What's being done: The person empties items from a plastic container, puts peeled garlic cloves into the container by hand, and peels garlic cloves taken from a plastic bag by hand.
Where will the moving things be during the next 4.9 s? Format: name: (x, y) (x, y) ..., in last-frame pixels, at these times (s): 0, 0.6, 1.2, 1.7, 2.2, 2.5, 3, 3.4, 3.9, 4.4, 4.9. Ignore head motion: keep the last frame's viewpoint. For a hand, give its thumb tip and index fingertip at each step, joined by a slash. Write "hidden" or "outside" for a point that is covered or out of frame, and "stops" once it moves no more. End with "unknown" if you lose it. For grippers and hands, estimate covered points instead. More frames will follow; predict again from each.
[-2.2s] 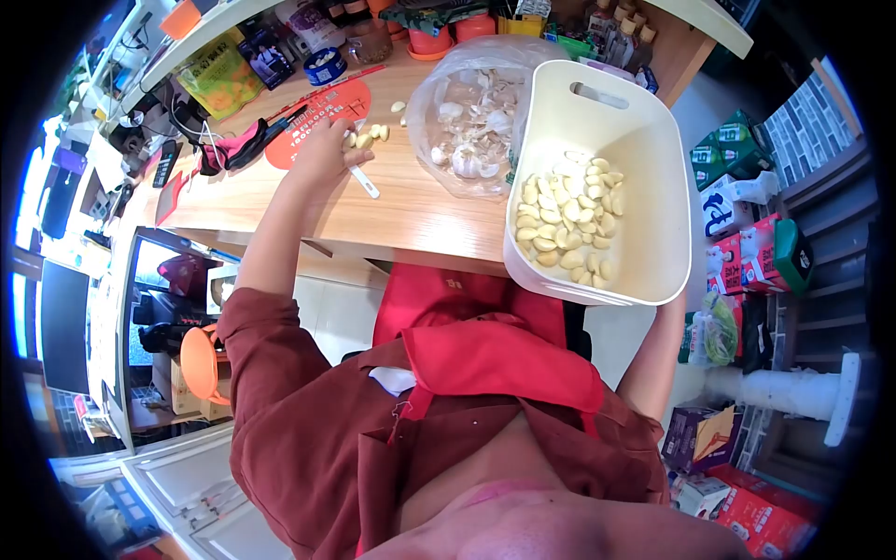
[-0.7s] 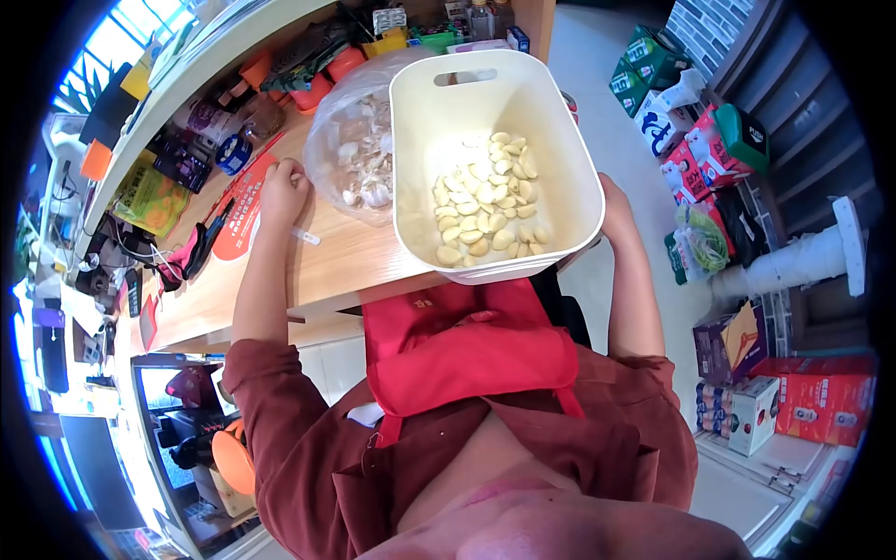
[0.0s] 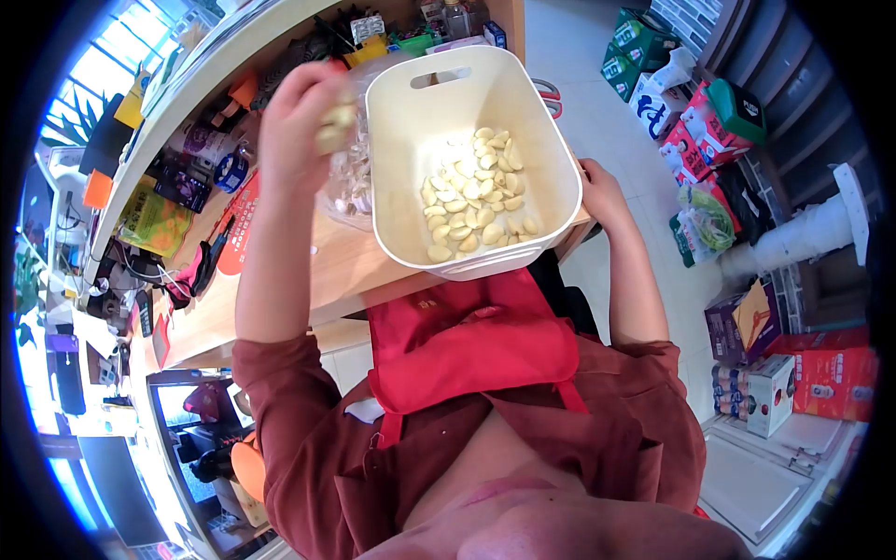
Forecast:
few peeled garlic cloves: (279, 223) (279, 223) (279, 223) (286, 204) (282, 209) hidden hidden hidden hidden hidden hidden
left hand: (334, 87)/(336, 82) (261, 195)/(256, 184) (288, 228)/(290, 203) (288, 223)/(285, 215) (286, 225)/(281, 216) (287, 224)/(283, 216) (274, 187)/(272, 182) (413, 135)/(420, 120) (285, 180)/(287, 170) (283, 170)/(279, 165) (453, 251)/(447, 195)

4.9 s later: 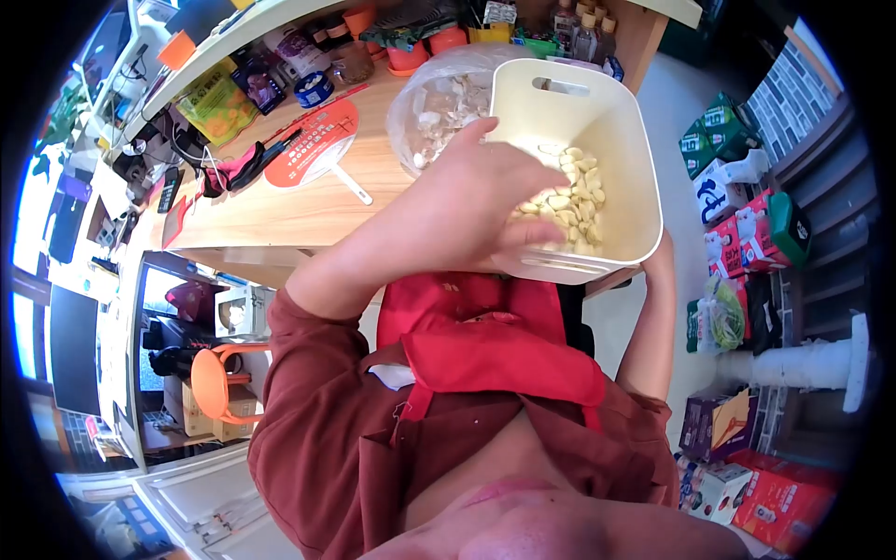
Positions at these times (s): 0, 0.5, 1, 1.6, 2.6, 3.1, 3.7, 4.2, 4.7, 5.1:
cream plastic container: (577, 168) (535, 185) (257, 193) (283, 141) (291, 136) stops
clear plastic bag of garlic: (444, 106) (444, 106) (444, 106) (455, 118) (479, 115) (478, 104) stops
garlic clove with skin: hidden hidden hidden hidden hidden (484, 122) (483, 131) (482, 131) (481, 134) (497, 109)
left hand: (543, 240)/(559, 190) (433, 270)/(433, 253) (210, 272)/(201, 259) (221, 203)/(219, 191) (444, 171)/(446, 160) (477, 133)/(484, 116) (477, 130)/(478, 127) (473, 131)/(475, 133) (473, 134)/(475, 136) (459, 130)/(462, 131)
right hand: (637, 218)/(638, 215) (634, 215)/(638, 214) (622, 207)/(638, 191) (490, 187)/(480, 179) (475, 187)/(474, 170) (491, 141)/(495, 117) (486, 140)/(477, 119) (484, 137)/(473, 119) (483, 142)/(475, 124) (492, 121)/(485, 107)

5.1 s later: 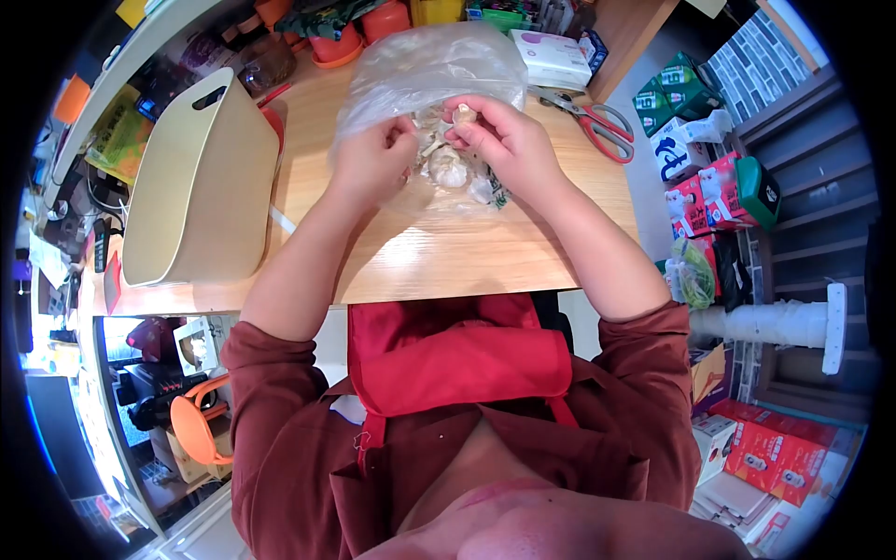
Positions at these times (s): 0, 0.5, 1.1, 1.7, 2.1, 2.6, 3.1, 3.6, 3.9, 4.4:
garlic clove with skin: (463, 115) (446, 139) (445, 145) (446, 137) (446, 142) (445, 142) (479, 106) (447, 132) (445, 137) (443, 142)
left hand: (412, 141)/(416, 141) (432, 137)/(431, 136) (434, 147)/(436, 145) (432, 140)/(436, 137) (432, 144)/(435, 143) (430, 147)/(430, 147) (416, 137)/(417, 139) (430, 137)/(427, 133) (432, 140)/(435, 132) (430, 142)/(435, 134)
right hand: (458, 132)/(446, 112) (448, 151)/(446, 130) (451, 155)/(453, 138) (450, 149)/(453, 129) (450, 152)/(452, 138) (447, 156)/(448, 137) (477, 118)/(480, 90) (455, 140)/(441, 120) (451, 143)/(442, 123) (452, 147)/(444, 129)

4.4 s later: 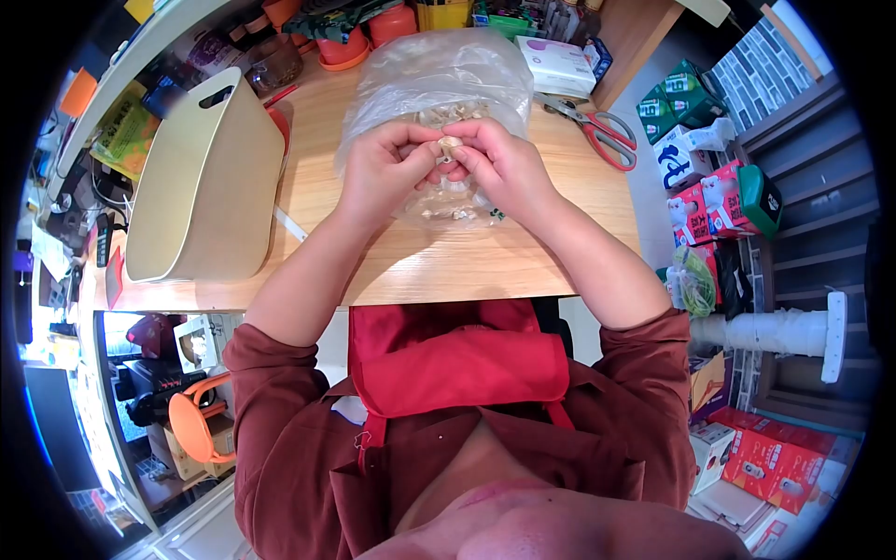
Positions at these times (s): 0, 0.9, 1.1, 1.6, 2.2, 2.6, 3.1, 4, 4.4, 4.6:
garlic clove with skin: (448, 147) (446, 147) (445, 149) (445, 148) (442, 148) (443, 153) (442, 168) (451, 143) stops
left hand: (435, 146)/(440, 139) (436, 148)/(441, 140) (433, 150)/(439, 143) (435, 152)/(434, 145) (424, 146)/(428, 144) (429, 150)/(428, 144) (419, 136)/(420, 135) (442, 154)/(449, 127) (447, 154)/(447, 132) (445, 151)/(446, 134)
right hand: (457, 152)/(449, 134) (455, 153)/(450, 135) (454, 156)/(451, 138) (454, 154)/(449, 138) (454, 153)/(445, 133) (447, 159)/(445, 149) (448, 172)/(437, 151) (457, 156)/(454, 116) (467, 141)/(453, 121) (468, 142)/(458, 127)

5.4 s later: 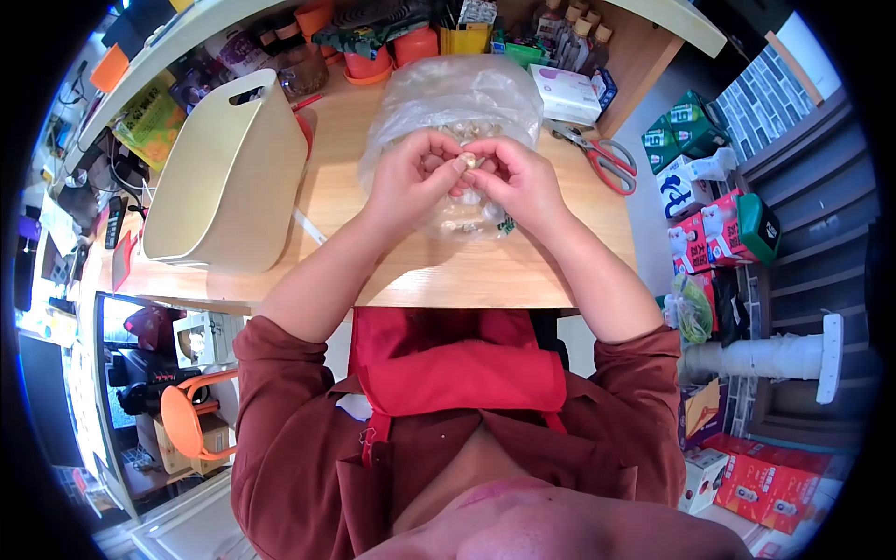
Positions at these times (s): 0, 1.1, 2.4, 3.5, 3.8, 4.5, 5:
left hand: (460, 164)/(457, 151) (450, 176)/(461, 160) (447, 170)/(446, 169) (458, 168)/(460, 155) (454, 170)/(461, 155) (448, 167)/(462, 158) (449, 167)/(456, 145)

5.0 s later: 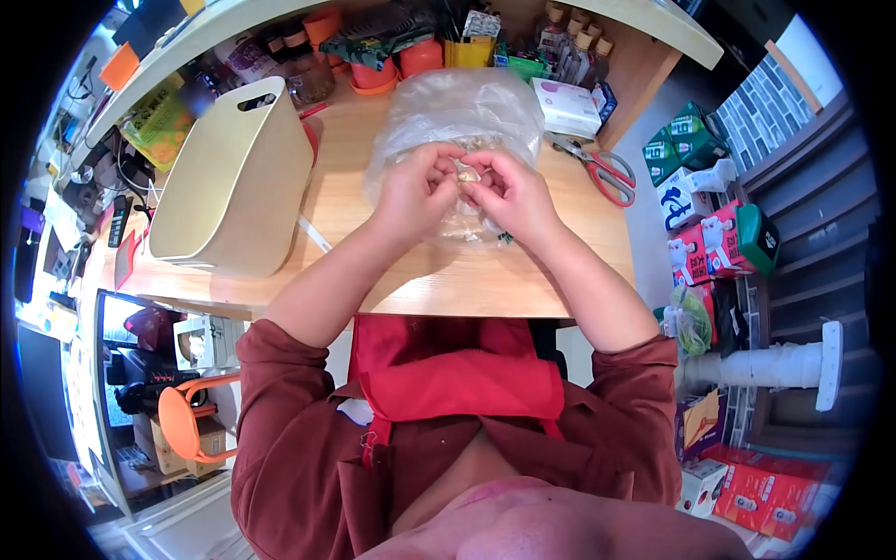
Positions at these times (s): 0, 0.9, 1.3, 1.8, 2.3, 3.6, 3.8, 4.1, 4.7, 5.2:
left hand: (452, 178)/(459, 156) (461, 181)/(470, 160) (459, 177)/(466, 159) (458, 176)/(461, 161) (458, 175)/(460, 162) (459, 173)/(458, 161) (454, 172)/(451, 167) (451, 174)/(443, 166) stops
right hand: (467, 189)/(466, 167) (471, 179)/(478, 156) (484, 169)/(476, 154) (482, 170)/(477, 156) (482, 172)/(477, 155) (481, 173)/(479, 158) (476, 175)/(476, 161) (476, 181)/(473, 165) (478, 196)/(470, 175) (476, 194)/(468, 176)

